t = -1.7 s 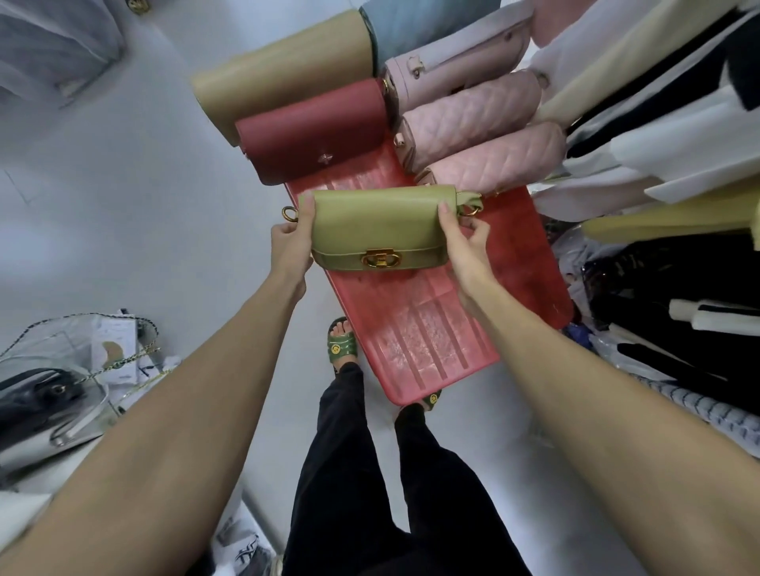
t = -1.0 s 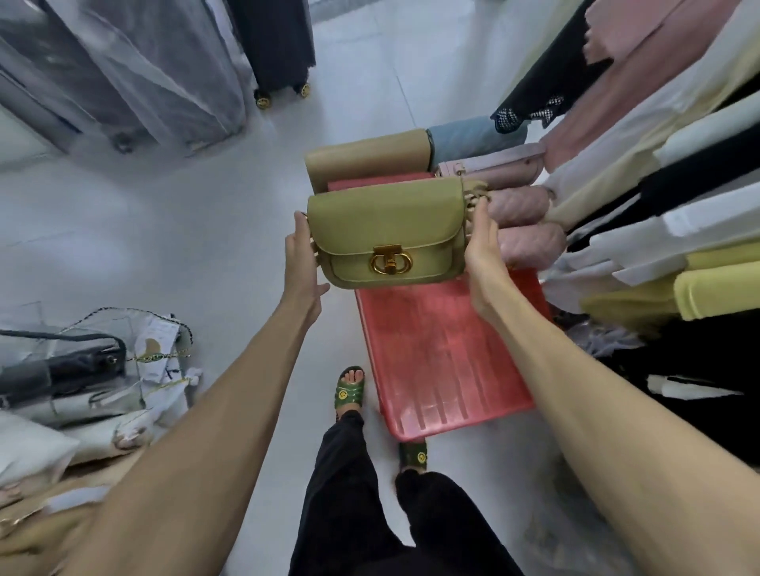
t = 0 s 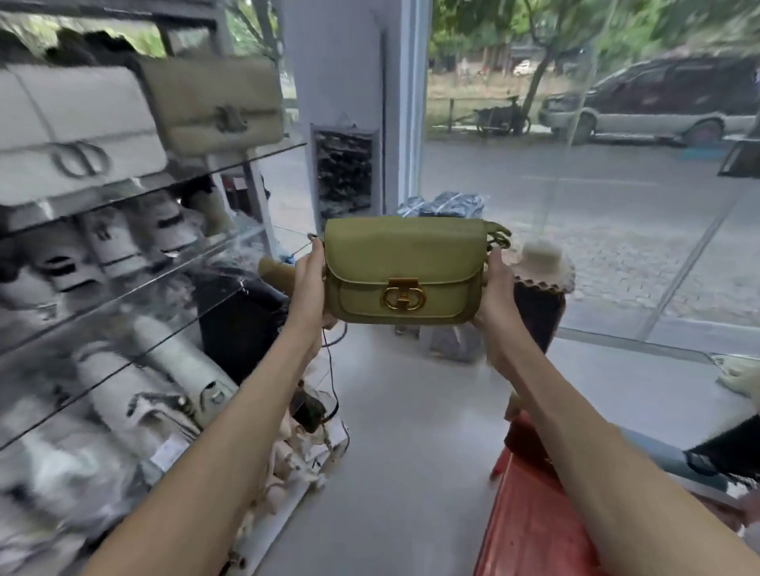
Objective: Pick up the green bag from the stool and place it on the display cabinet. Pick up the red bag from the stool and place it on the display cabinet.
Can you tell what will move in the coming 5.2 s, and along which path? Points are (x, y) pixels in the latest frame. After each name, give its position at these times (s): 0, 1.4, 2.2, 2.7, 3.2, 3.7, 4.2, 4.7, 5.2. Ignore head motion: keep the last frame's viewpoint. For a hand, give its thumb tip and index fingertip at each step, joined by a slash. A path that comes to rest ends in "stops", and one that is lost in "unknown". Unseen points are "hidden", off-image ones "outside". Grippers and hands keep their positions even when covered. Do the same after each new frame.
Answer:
green bag with gold clasp: (404, 270) (256, 213) stops
dark red bag: (526, 442) (526, 442) (526, 442) (526, 442) (526, 442) (526, 442) (526, 442) (555, 446) (529, 452)
left hand: (315, 238)/(337, 253) (199, 205)/(196, 212) (206, 207)/(211, 217) (192, 208)/(198, 222) (254, 203)/(261, 216) (456, 283)/(460, 292) (517, 383)/(512, 390) (539, 405)/(518, 405) (515, 411)/(503, 407)
right hand: (502, 240)/(479, 248) (300, 172)/(300, 189) (299, 171)/(294, 195) (293, 179)/(291, 196) (358, 206)/(364, 219) (565, 299)/(553, 314) (626, 412)/(617, 429) (622, 440)/(617, 456) (571, 455)/(581, 476)

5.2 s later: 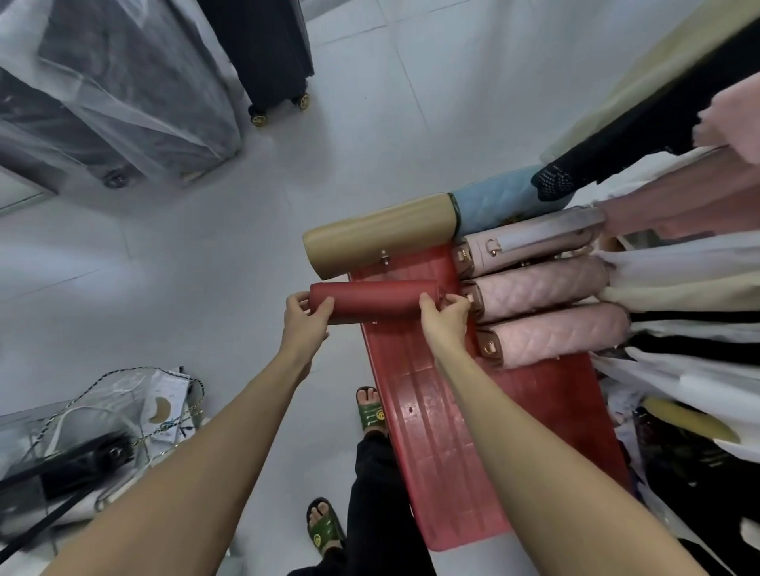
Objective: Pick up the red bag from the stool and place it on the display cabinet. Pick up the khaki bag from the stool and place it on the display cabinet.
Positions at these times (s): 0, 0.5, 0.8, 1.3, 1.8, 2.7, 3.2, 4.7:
dark red bag: (375, 300) (373, 306) (341, 300) outside hidden hidden hidden hidden
left hand: (329, 295)/(312, 292) (322, 296)/(309, 303) (260, 297)/(262, 304) outside unknown
right hand: (423, 295)/(442, 300) (421, 292)/(433, 300) (412, 278)/(410, 290) (23, 282)/(39, 286) unknown

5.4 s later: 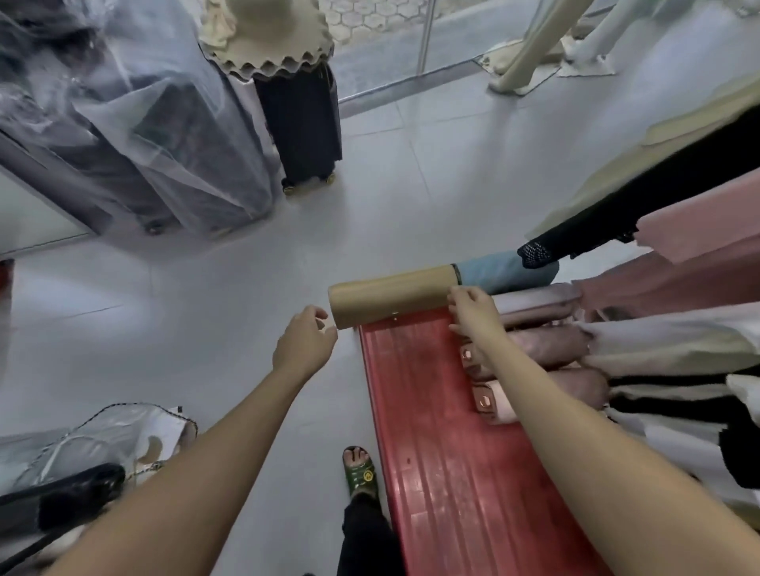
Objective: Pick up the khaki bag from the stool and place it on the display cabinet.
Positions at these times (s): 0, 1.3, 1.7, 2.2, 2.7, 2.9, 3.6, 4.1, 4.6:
khaki bag with silver clasp: (393, 296) (369, 294) (336, 304) (202, 320) outside outside hidden hidden hidden
left hand: (330, 325)/(323, 316) (315, 296)/(306, 294) (249, 280)/(263, 285) outside/(59, 326) unknown
right hand: (454, 289)/(446, 293) (425, 287)/(427, 298) (401, 267)/(398, 277) (284, 247)/(285, 253) outside/(7, 307) outside unknown

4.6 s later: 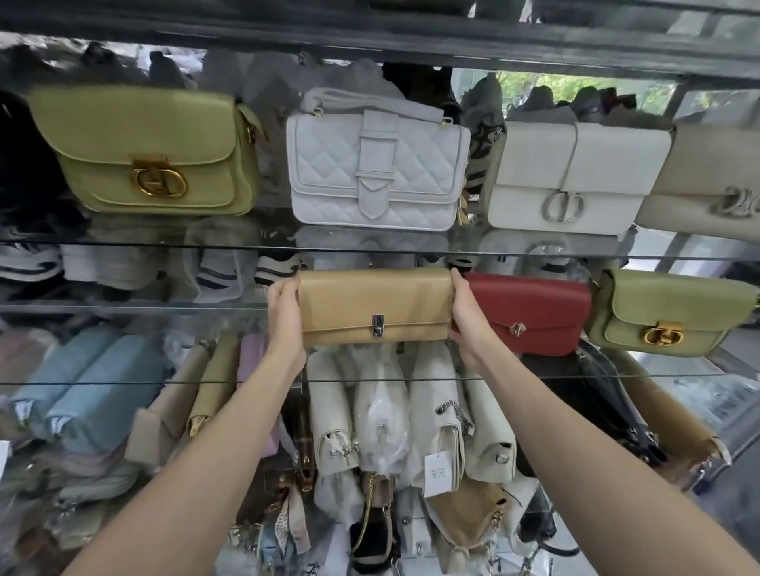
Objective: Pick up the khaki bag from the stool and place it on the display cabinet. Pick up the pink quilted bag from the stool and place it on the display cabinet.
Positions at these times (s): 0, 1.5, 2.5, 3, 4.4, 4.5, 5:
left hand: (298, 277)/(300, 281) outside outside outside outside outside outside
right hand: (450, 264)/(443, 276) outside unknown

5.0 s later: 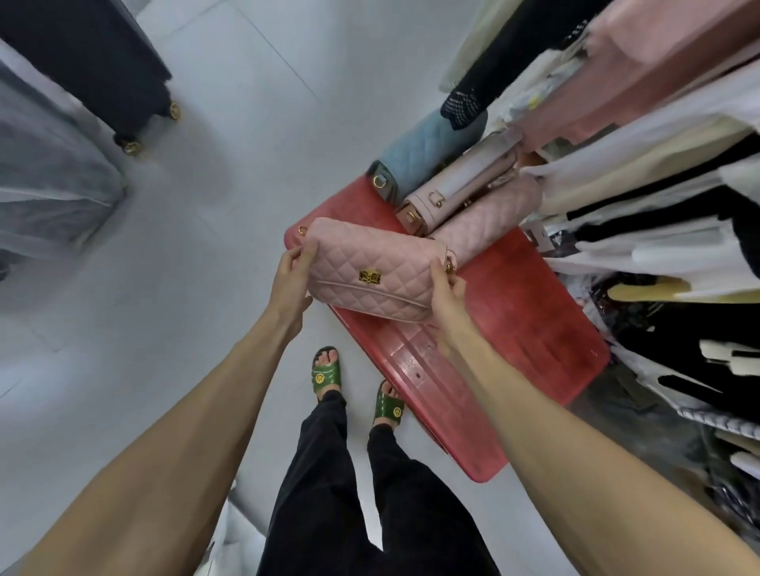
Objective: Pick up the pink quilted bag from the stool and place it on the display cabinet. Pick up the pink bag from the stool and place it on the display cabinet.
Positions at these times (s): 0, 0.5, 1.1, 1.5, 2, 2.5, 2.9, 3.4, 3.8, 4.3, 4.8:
pink quilted bag with gold clasp: (374, 270) (195, 105) hidden hidden hidden hidden hidden hidden hidden hidden hidden
left hand: (314, 238)/(315, 248) outside/(48, 84) unknown
right hand: (431, 253)/(431, 272) outside/(315, 23) unknown

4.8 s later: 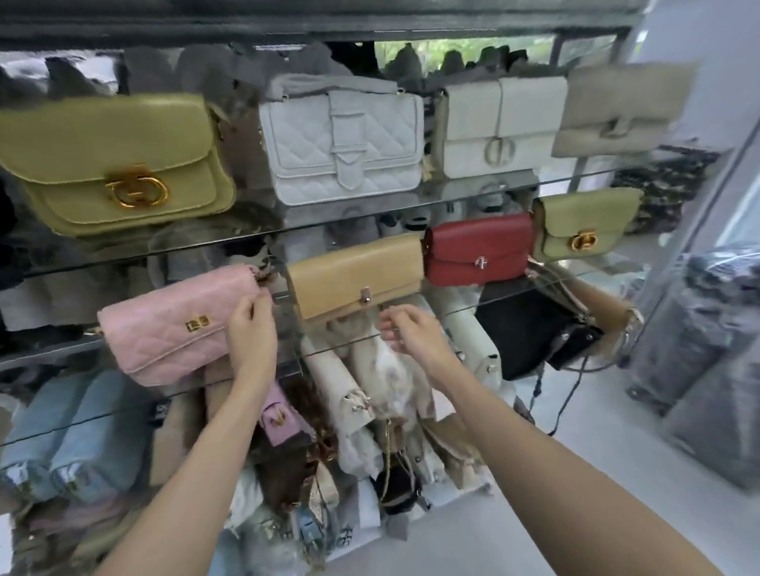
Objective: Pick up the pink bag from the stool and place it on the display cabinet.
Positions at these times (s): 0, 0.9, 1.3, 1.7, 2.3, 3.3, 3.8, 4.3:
left hand: (263, 294)/(275, 312) outside outside outside outside outside outside outside
right hand: (393, 316)/(378, 323) outside outside outside outside outside outside outside

